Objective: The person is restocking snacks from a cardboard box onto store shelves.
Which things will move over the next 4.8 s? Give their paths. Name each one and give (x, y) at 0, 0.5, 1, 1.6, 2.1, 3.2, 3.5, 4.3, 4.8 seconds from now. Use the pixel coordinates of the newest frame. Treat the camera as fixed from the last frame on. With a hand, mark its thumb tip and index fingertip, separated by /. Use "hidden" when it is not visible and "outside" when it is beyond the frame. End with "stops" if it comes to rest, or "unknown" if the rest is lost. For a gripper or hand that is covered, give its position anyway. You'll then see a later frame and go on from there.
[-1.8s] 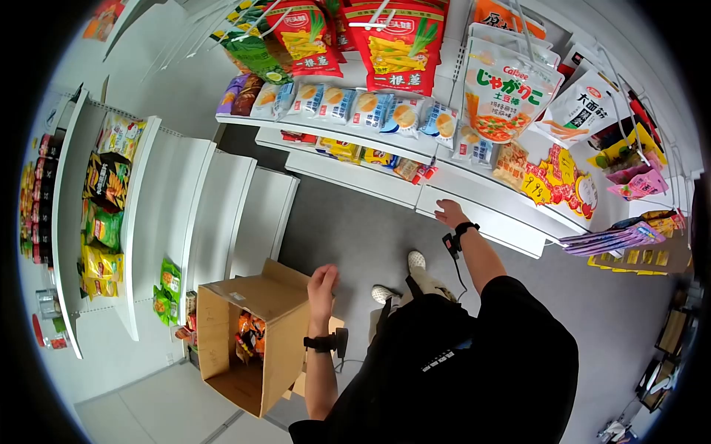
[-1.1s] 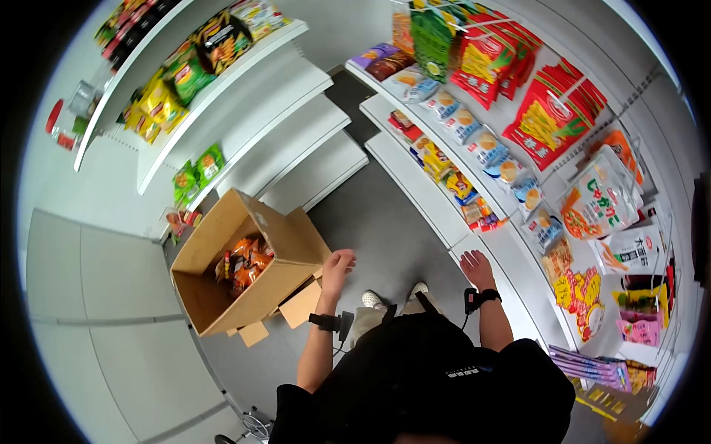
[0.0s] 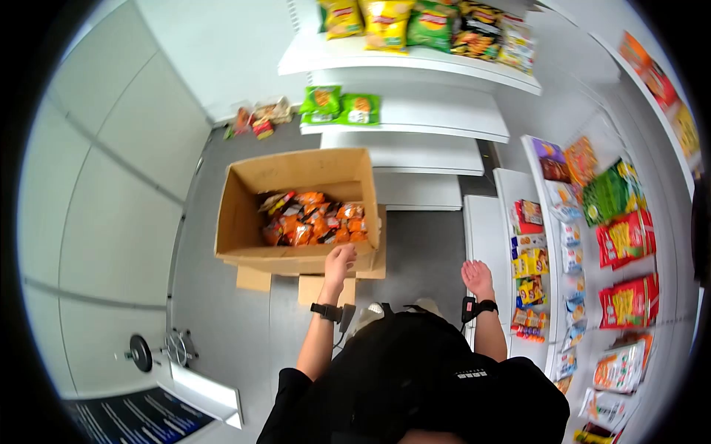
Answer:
yellow and pink candy stick: (281, 203) (281, 203) (281, 203) (281, 203) (281, 203) (281, 203) (280, 205) (279, 200) (274, 188)
large open cardboard box: (300, 211) (300, 211) (300, 211) (299, 218) (303, 223) (304, 226) (303, 224) (302, 225) (302, 218)
left hand: (350, 245)/(353, 249) (322, 231)/(327, 234) (320, 226)/(323, 227) (296, 217)/(300, 217) (283, 214)/(288, 214) (290, 194)/(291, 194) (289, 198)/(288, 203) (282, 208)/(282, 212) (279, 204)/(276, 210)
right hand: (480, 261)/(473, 259) (438, 194)/(431, 196) (404, 154)/(399, 159) (349, 143)/(349, 147) (300, 156)/(303, 144) (302, 158)/(304, 154) (301, 157)/(303, 153) (302, 158)/(306, 153) (304, 161)/(309, 163)

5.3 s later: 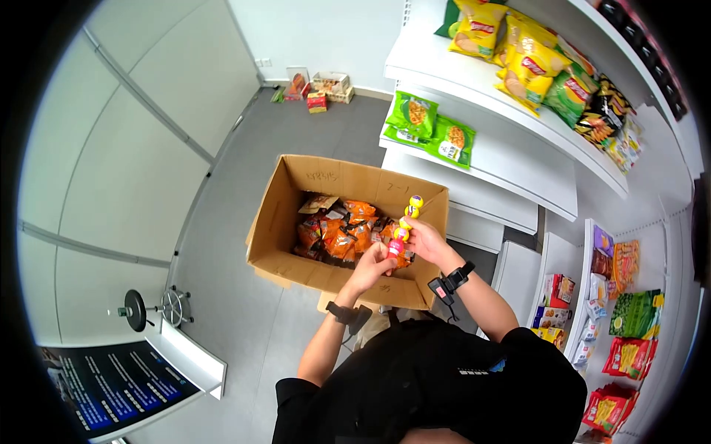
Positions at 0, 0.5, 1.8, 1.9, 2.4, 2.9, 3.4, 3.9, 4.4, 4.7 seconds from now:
yellow and pink candy stick: (405, 225) (479, 281) (489, 400) (488, 409) (484, 426) (515, 413) stops
left hand: (396, 260)/(385, 258) (454, 309)/(451, 314) (469, 417)/(460, 419) (470, 427)/(462, 426) (482, 435)/(477, 432) (484, 436)/(480, 432) (493, 434)/(489, 431) (468, 417)/(466, 415) (402, 392)/(405, 389) (369, 379)/(374, 375)
right hand: (409, 217)/(401, 222) (487, 277)/(477, 274) (477, 416)/(472, 411) (481, 421)/(475, 414) (487, 430)/(482, 428) (518, 421)/(513, 417) (508, 426)/(504, 419) (503, 424)/(498, 418) (495, 404)/(490, 397) (488, 384)/(482, 377)

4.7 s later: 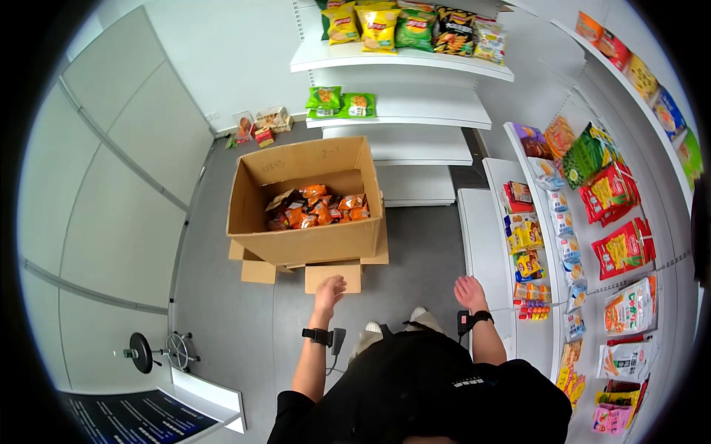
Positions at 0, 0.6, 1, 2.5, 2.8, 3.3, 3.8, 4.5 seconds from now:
orange snack bag: hidden hidden hidden (341, 222) (341, 222) (339, 219) (336, 182) (345, 138)
left hand: (337, 277)/(343, 278) (330, 236)/(334, 237) (340, 215)/(344, 218) (332, 208)/(335, 210) (335, 220)/(338, 223) (337, 226)/(339, 224) (328, 192)/(328, 191) (337, 154)/(337, 150)
right hand: (473, 276)/(465, 276) (451, 213)/(445, 214) (436, 178)/(430, 182) (361, 137)/(367, 142) (360, 141)/(370, 141) (362, 141)/(372, 143) (361, 141)/(370, 142) (361, 133)/(352, 134)

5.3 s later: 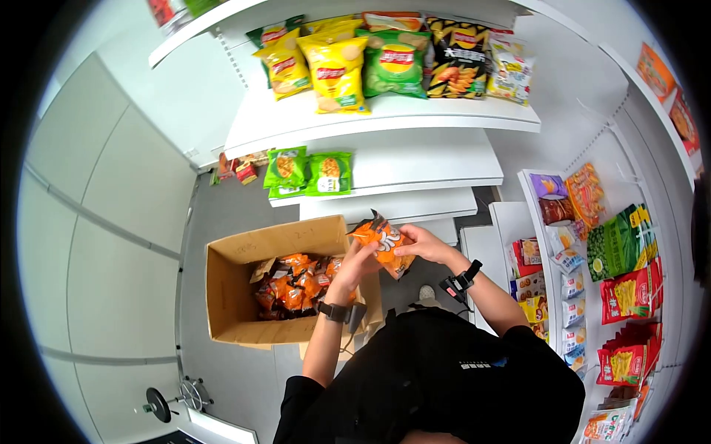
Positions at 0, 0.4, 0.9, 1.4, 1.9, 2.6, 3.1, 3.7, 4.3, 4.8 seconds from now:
orange snack bag: (383, 244) (416, 212) (450, 187) (487, 161) (489, 162) (490, 161) (490, 163) (489, 157) stops
left hand: (373, 243)/(375, 237) (407, 204)/(408, 204) (443, 180)/(442, 181) (448, 188)/(440, 189) (443, 186)/(437, 188) (437, 193)/(435, 194) (437, 198)/(431, 200) (401, 226)/(404, 224) (330, 290)/(336, 288) (304, 311)/(312, 309)
right hand: (397, 252)/(393, 238) (445, 217)/(437, 212) (476, 193)/(469, 191) (499, 169)/(498, 170) (496, 168)/(497, 170) (500, 167)/(498, 172) (503, 171)/(496, 180) (478, 181)/(469, 198) (396, 205)/(395, 218) (342, 225)/(346, 230)

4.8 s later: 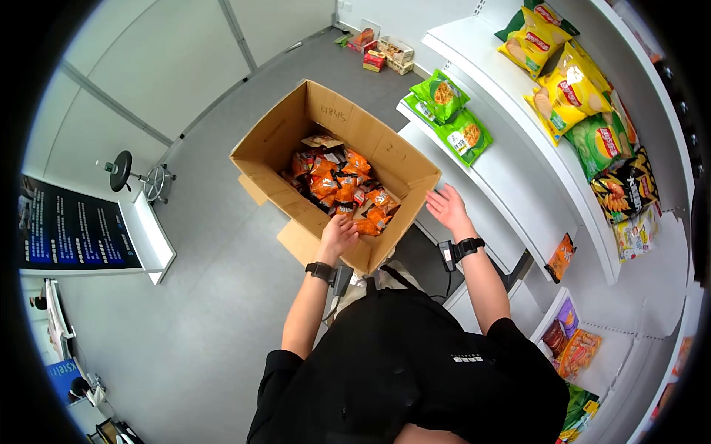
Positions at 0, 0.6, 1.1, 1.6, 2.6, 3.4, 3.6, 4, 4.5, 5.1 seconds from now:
orange snack bag: hidden hidden hidden hidden (338, 154) (378, 172) (395, 197) (451, 221) (532, 248) (557, 251)
left hand: (344, 214)/(349, 218) (333, 185)/(336, 192) (336, 188)/(337, 198) (337, 181)/(342, 185) (331, 163)/(338, 163) (357, 196)/(367, 205) (371, 214)/(375, 210) (433, 229)/(431, 234) (522, 260)/(518, 260) (550, 260)/(547, 260)
right hand: (447, 185)/(439, 190) (402, 131)/(409, 127) (394, 138)/(394, 136) (394, 140)/(395, 138) (392, 140)/(395, 135) (404, 170)/(392, 170) (422, 190)/(415, 190) (476, 210)/(467, 203) (532, 267)/(525, 257) (561, 290)/(558, 287)

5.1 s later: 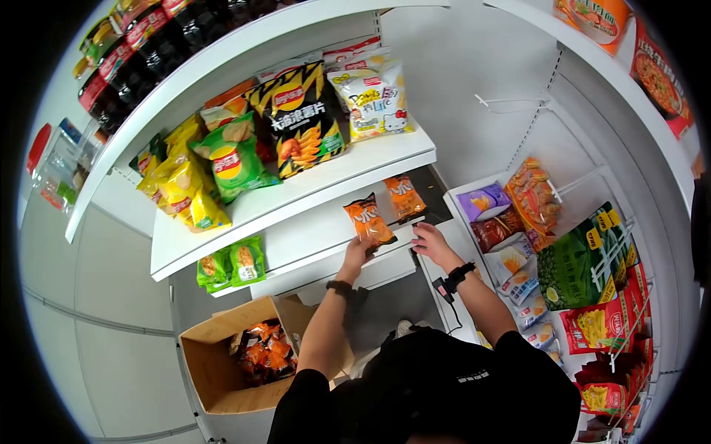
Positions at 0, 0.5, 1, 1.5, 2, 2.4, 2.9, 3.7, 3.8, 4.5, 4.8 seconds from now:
orange snack bag: (369, 221) (376, 206) (375, 206) (373, 206) (371, 211) (371, 211) (371, 211) (371, 211) (371, 211) hidden hidden
left hand: (370, 237)/(373, 238) (378, 217)/(377, 217) (377, 217)/(377, 221) (370, 226)/(366, 230) (327, 278)/(330, 279) (279, 329)/(284, 331) (255, 364)/(259, 364) (253, 363)/(258, 365) (254, 360)/(259, 362) (273, 347)/(275, 354) (274, 348)/(275, 353)
right hand: (416, 230)/(417, 225) (426, 215)/(428, 212) (425, 220)/(425, 218) (419, 225)/(418, 224) (370, 253)/(369, 259) (308, 290)/(310, 295) (260, 322)/(264, 324) (235, 316)/(236, 307) stops

